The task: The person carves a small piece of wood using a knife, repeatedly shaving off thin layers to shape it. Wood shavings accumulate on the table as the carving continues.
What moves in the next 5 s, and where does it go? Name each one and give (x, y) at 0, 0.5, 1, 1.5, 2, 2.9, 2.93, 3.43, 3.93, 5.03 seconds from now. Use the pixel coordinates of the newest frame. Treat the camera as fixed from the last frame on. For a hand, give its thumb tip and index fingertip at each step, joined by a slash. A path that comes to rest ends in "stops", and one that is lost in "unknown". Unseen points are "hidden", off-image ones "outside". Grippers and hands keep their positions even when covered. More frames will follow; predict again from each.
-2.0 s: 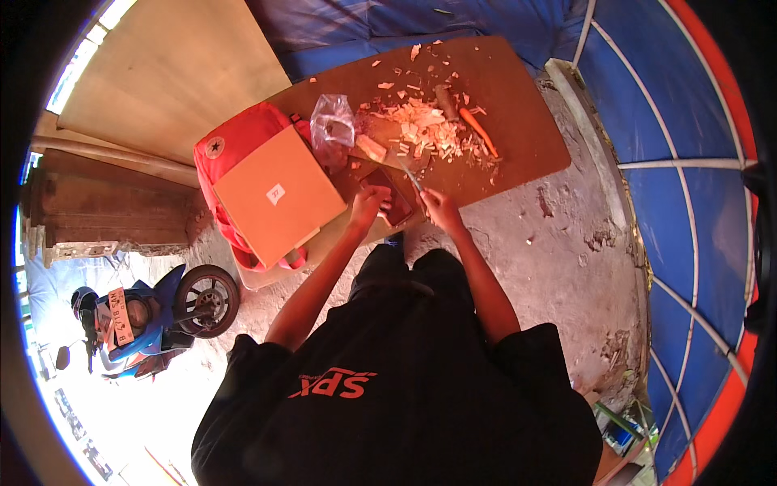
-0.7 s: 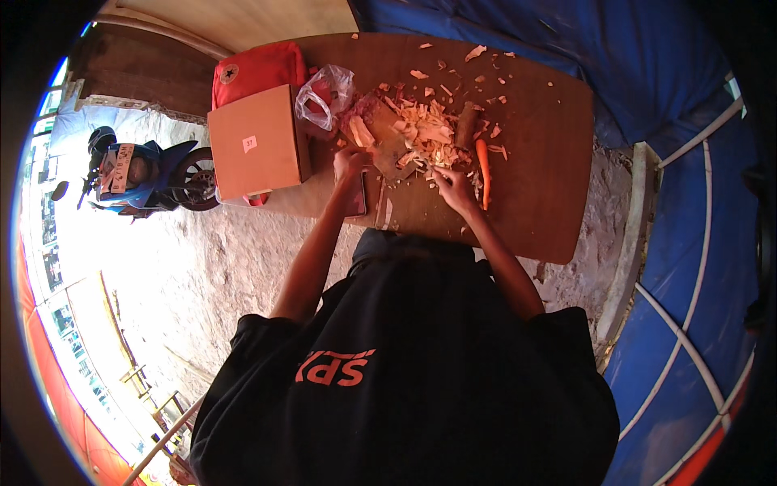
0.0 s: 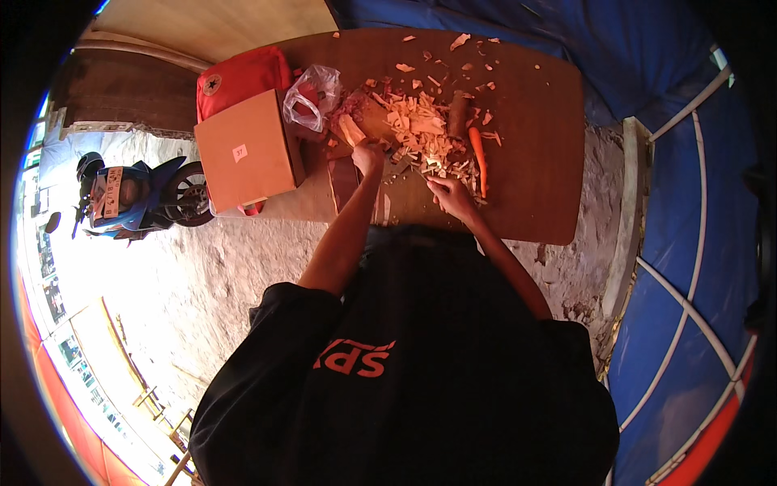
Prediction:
right hand: (429, 184)/(426, 179) (417, 171)/(418, 167) (434, 174)/(434, 171) (423, 181)/(424, 179) (417, 174)/(419, 170) (423, 182)/(424, 180) (423, 182)/(424, 181) (418, 183)/(422, 179) (421, 185)/(426, 184) (416, 189)/(420, 187)

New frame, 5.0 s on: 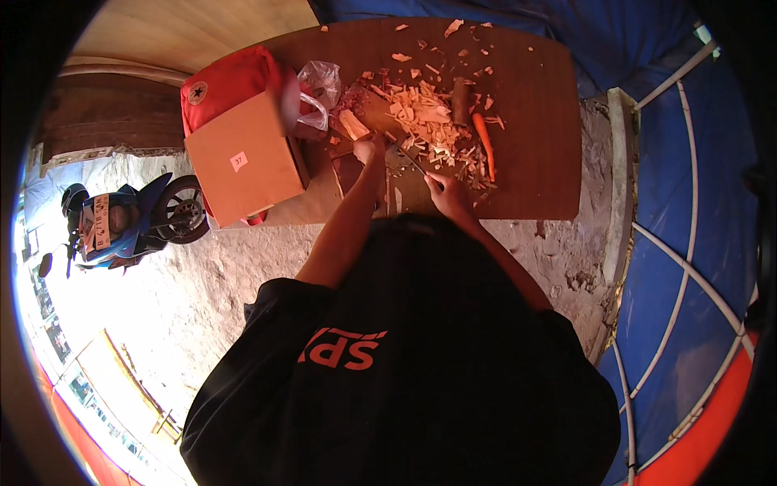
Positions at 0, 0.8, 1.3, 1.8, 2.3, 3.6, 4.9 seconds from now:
right hand: (427, 176)/(429, 173) (420, 170)/(422, 167) (430, 177)/(431, 172) (423, 172)/(425, 169) (426, 176)/(428, 173) (424, 175)/(427, 173) (420, 163)/(422, 158)

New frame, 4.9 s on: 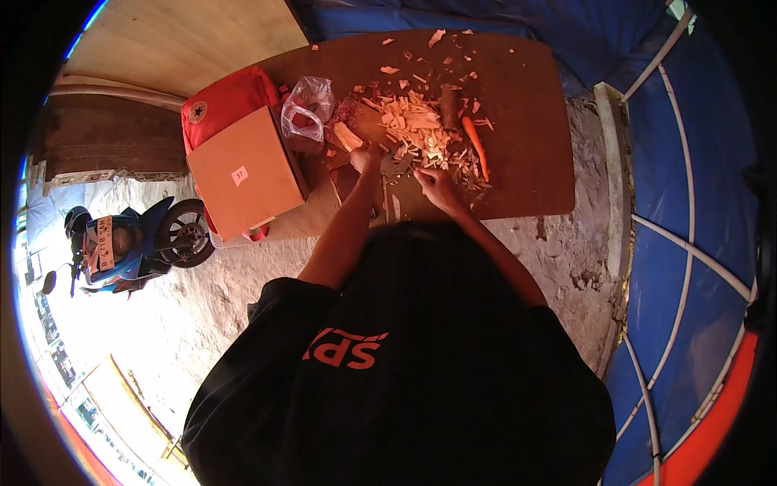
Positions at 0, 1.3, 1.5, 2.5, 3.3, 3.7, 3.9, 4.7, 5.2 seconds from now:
steel knife: (408, 164) (441, 153) (460, 170) (414, 160) (423, 167) (420, 167) (420, 167) (410, 159) (415, 162)
small pale piece of wood: (380, 148) (379, 148) (383, 126) (360, 149) (384, 145) stops
left hand: (377, 140)/(372, 145) (380, 139)/(381, 141) (386, 122)/(383, 123) (362, 149)/(358, 148) (387, 157)/(382, 144) (393, 165)/(389, 144) (394, 166)/(390, 145) (392, 171)/(389, 143) (387, 170)/(388, 144)
right hand: (415, 173)/(417, 169) (448, 164)/(445, 165) (474, 190)/(467, 190) (427, 166)/(423, 164) (433, 177)/(430, 172) (429, 180)/(428, 175) (429, 180)/(428, 174) (420, 169)/(420, 165) (426, 172)/(425, 169)

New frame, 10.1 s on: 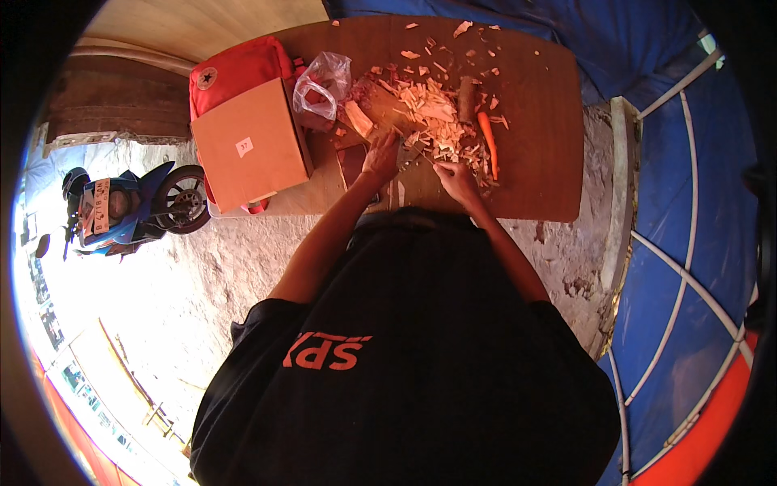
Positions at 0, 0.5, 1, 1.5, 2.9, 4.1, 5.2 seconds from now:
steel knife: (426, 156) (431, 162) (425, 152) (410, 145) (426, 144) (489, 182) (441, 166)
small pale piece of wood: (396, 134) (397, 134) (397, 133) (394, 137) (392, 141) (406, 119) hidden
left hand: (391, 163)/(398, 136) (392, 163)/(398, 137) (391, 164)/(398, 137) (391, 165)/(397, 139) (387, 161)/(395, 141) (409, 121)/(404, 121) (370, 160)/(342, 150)
right hand: (434, 166)/(437, 164) (441, 171)/(442, 170) (433, 160)/(434, 157) (423, 156)/(425, 154) (435, 149)/(436, 150) (497, 208)/(490, 209) (452, 179)/(447, 180)

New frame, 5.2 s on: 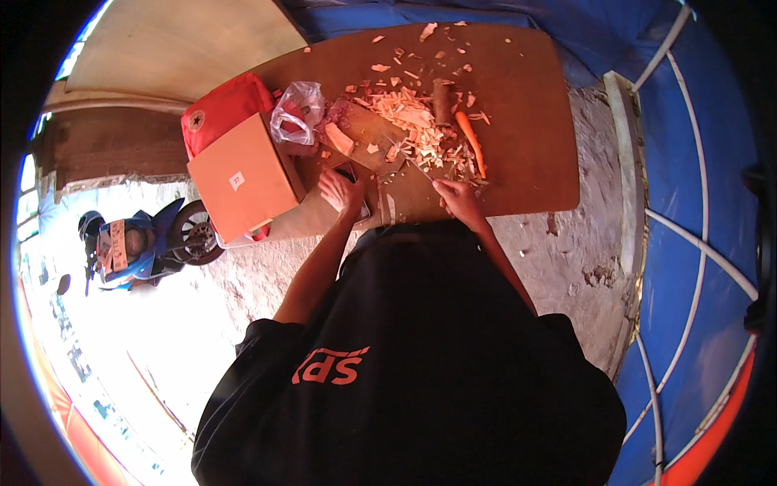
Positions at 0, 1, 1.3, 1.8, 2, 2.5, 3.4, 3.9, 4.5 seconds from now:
steel knife: (425, 173) (439, 184) (437, 175) (416, 167) (415, 165) (412, 172) stops
dark smartphone: (352, 191) (323, 198) stops
left hand: (360, 177)/(331, 171) (336, 192)/(307, 184) (337, 180)/(314, 169) (375, 149)/(372, 140) (380, 149)/(378, 138) (384, 169)/(383, 145) (379, 172)/(382, 146) stops
right hand: (436, 184)/(434, 185) (447, 195)/(444, 194) (445, 185)/(443, 186) (424, 175)/(424, 176) stops

